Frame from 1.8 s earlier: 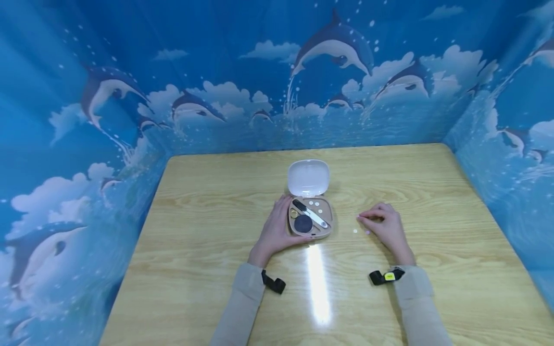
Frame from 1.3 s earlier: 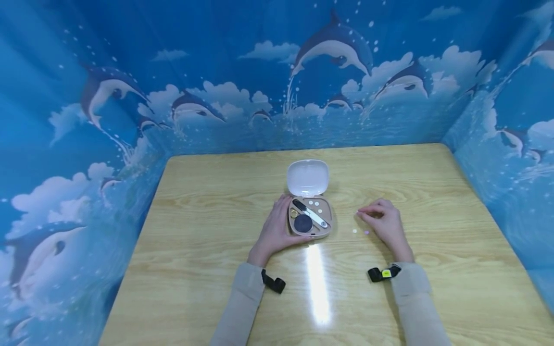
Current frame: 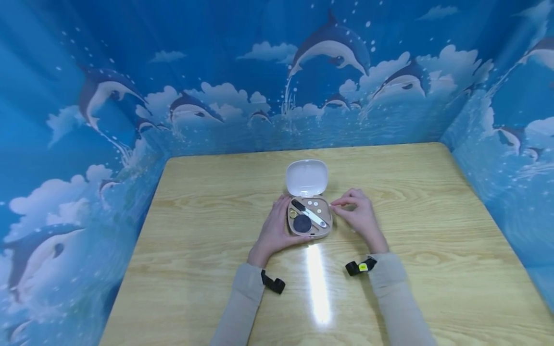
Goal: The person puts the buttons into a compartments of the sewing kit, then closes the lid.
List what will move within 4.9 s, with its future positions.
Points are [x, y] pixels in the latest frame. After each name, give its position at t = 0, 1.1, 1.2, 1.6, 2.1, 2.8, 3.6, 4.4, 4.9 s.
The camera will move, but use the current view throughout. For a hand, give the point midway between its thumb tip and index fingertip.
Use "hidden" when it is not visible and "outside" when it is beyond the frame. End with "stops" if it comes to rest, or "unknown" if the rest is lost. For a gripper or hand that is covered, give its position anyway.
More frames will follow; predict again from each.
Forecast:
right hand: [332, 206] [324, 214] [324, 214] [324, 214] [328, 210] [342, 206] [361, 212] [368, 230] [367, 232]

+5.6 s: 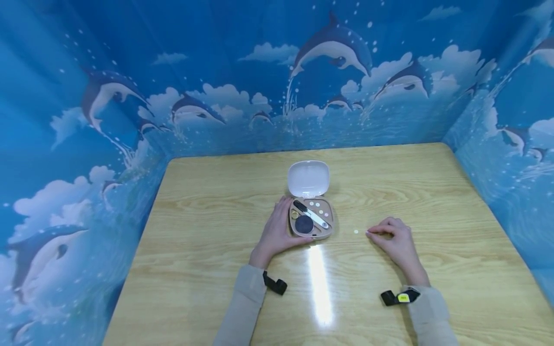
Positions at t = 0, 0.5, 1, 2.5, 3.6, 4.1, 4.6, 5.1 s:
small pink button: [367, 233] [367, 232] [366, 232] [355, 209] [331, 201] [326, 205] stops
right hand: [369, 234] [369, 233] [368, 232] [357, 209] [332, 201] [326, 206] stops

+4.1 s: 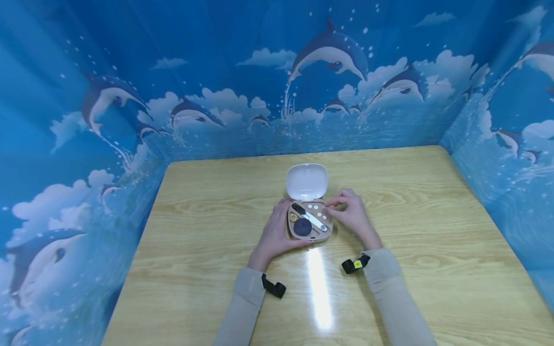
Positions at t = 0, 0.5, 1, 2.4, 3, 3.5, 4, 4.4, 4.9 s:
right hand: [324, 208] [322, 211] [322, 210] [349, 209] [355, 223] [355, 233] [355, 234] [355, 233] [354, 228]

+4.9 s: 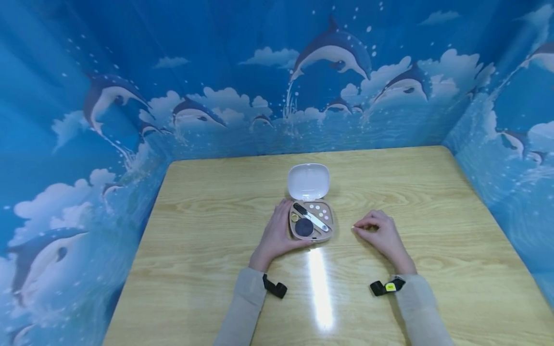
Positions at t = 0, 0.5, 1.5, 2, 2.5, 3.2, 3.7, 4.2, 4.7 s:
small cream button: [353, 227] [352, 219] [339, 205] [326, 204] [315, 210] stops
right hand: [355, 228] [354, 220] [340, 205] [328, 205] [316, 210] [314, 210] [317, 206] [330, 195] [338, 178]

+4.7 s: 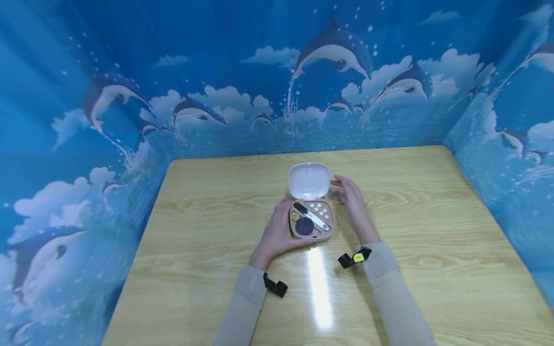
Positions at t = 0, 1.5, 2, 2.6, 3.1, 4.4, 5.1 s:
white hinged sewing kit lid: [309, 181] [310, 188] [310, 193] [312, 205] [312, 215] stops
right hand: [339, 177] [329, 180] [326, 188] [327, 204] [327, 217] [322, 219] [323, 219]

